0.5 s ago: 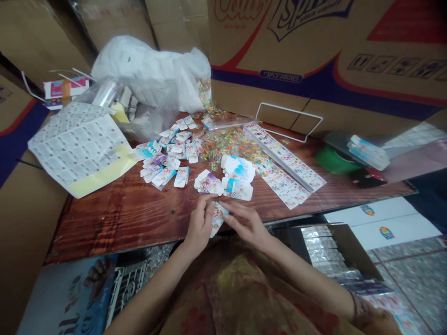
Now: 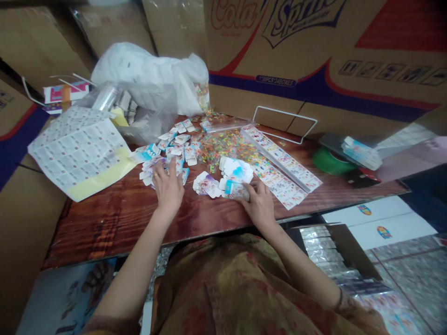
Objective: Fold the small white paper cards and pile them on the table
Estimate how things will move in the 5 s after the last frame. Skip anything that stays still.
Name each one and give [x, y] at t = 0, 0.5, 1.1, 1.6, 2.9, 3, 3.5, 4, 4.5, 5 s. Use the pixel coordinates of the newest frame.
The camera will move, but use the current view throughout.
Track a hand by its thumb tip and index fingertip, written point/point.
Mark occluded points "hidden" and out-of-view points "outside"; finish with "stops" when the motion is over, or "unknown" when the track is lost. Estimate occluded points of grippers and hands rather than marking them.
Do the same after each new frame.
small white printed paper card: [237, 191] [231, 195] [228, 214] [230, 216] [225, 221] [225, 221] [222, 217] [223, 222] [228, 224] [226, 221]
left hand: [182, 172]/[176, 159] [232, 199]/[234, 195] [230, 210]/[236, 204] [238, 226]/[237, 218] [241, 229]/[233, 225] [243, 231]/[234, 224] [235, 225]/[228, 210] [237, 228]/[229, 218] [242, 234]/[235, 222] [239, 228]/[232, 218]
right hand: [238, 195]/[241, 183] [239, 197]/[241, 192] [233, 210]/[227, 201] [239, 201]/[231, 197] [234, 213]/[236, 205] [233, 213]/[234, 208] [236, 215]/[230, 202] [233, 214]/[230, 208] [236, 212]/[233, 205] [241, 212]/[233, 204]

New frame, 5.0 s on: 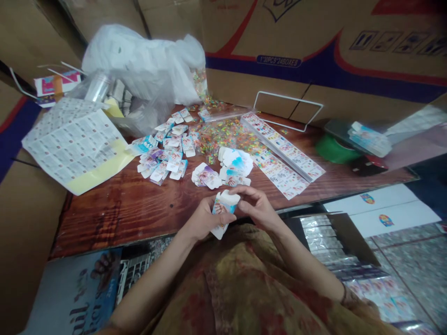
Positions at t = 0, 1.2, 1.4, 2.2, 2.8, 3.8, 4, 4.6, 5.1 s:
small white printed paper card: [223, 212] [227, 211] [228, 211] [217, 204] [176, 165] stops
small white printed paper card: hidden hidden hidden [236, 180] [241, 178] [220, 204] [220, 204] [223, 209] [225, 210]
left hand: [237, 218]/[230, 209] [221, 199]/[222, 197] [221, 200]/[223, 199] [211, 189]/[217, 188] [220, 183]/[213, 179] [228, 212]/[226, 214] [238, 218]/[229, 215] [220, 196]/[221, 196] [219, 199]/[219, 195]
right hand: [239, 203]/[231, 195] [232, 203]/[229, 195] [233, 202]/[230, 198] [230, 204]/[223, 189] [242, 183]/[246, 180] [224, 208]/[221, 214] [230, 202]/[232, 194] [229, 196]/[227, 193] [228, 199]/[227, 196]

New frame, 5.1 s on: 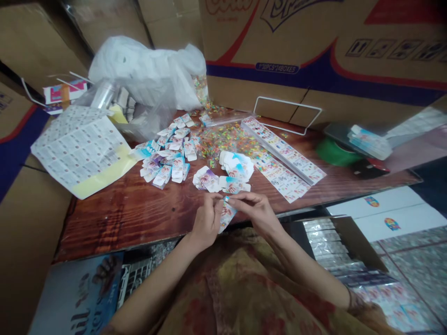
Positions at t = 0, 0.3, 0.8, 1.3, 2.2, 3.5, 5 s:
small white printed paper card: [226, 214] [225, 214] [163, 147] hidden hidden hidden hidden
small white printed paper card: hidden [232, 184] [232, 184] [230, 182] [225, 197] [224, 209] hidden
left hand: [220, 202]/[220, 199] [219, 200]/[220, 196] [178, 155]/[171, 142] [224, 195]/[221, 188] [229, 207]/[233, 204] [219, 196]/[221, 198] [218, 184]/[214, 179]
right hand: [229, 202]/[228, 199] [229, 207]/[223, 205] [233, 187]/[234, 177] [235, 183]/[237, 179] [227, 200]/[225, 207] [229, 197]/[228, 195] [238, 186]/[241, 184]

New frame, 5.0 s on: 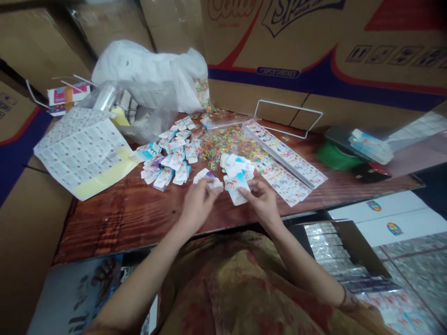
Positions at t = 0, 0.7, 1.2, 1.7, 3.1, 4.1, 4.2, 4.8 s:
small white printed paper card: [237, 190] [225, 204] [228, 207] [223, 212] [225, 214] hidden hidden hidden
small white printed paper card: hidden hidden hidden hidden hidden [233, 187] [233, 187] [244, 201]
left hand: [219, 187]/[215, 182] [229, 207]/[230, 206] [232, 219]/[238, 219] [239, 224]/[232, 219] [220, 199]/[224, 196] [232, 188]/[225, 179] [234, 186]/[227, 180] [240, 201]/[233, 192]
right hand: [238, 189]/[241, 188] [231, 202]/[232, 208] [230, 212]/[227, 216] [231, 209]/[234, 200] [234, 207]/[225, 204] [233, 179]/[234, 178] [236, 178]/[235, 178] [249, 183]/[249, 183]

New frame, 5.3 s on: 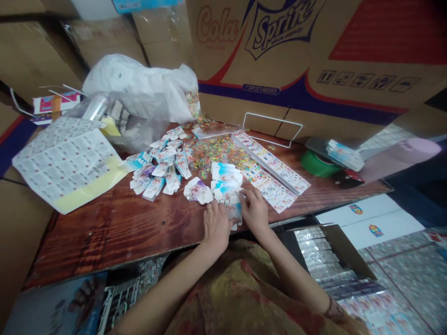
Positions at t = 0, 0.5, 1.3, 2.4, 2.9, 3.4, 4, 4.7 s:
small white printed paper card: [233, 210] [227, 210] [219, 215] [221, 221] [217, 223] [168, 153] [187, 154] [187, 154]
small white printed paper card: hidden hidden hidden [227, 194] [227, 194] [227, 194] [226, 198] [220, 217]
left hand: [231, 218]/[224, 211] [231, 205]/[224, 205] [236, 227]/[228, 223] [216, 211]/[217, 208] [213, 210]/[216, 206] [175, 160]/[166, 146] [227, 203]/[229, 200] [227, 229]/[227, 231]
right hand: [242, 196]/[239, 193] [233, 203]/[230, 197] [228, 216]/[229, 217] [224, 211]/[223, 205] [225, 215]/[217, 213] [229, 200]/[228, 187] [230, 196]/[234, 191] [222, 219]/[221, 225]

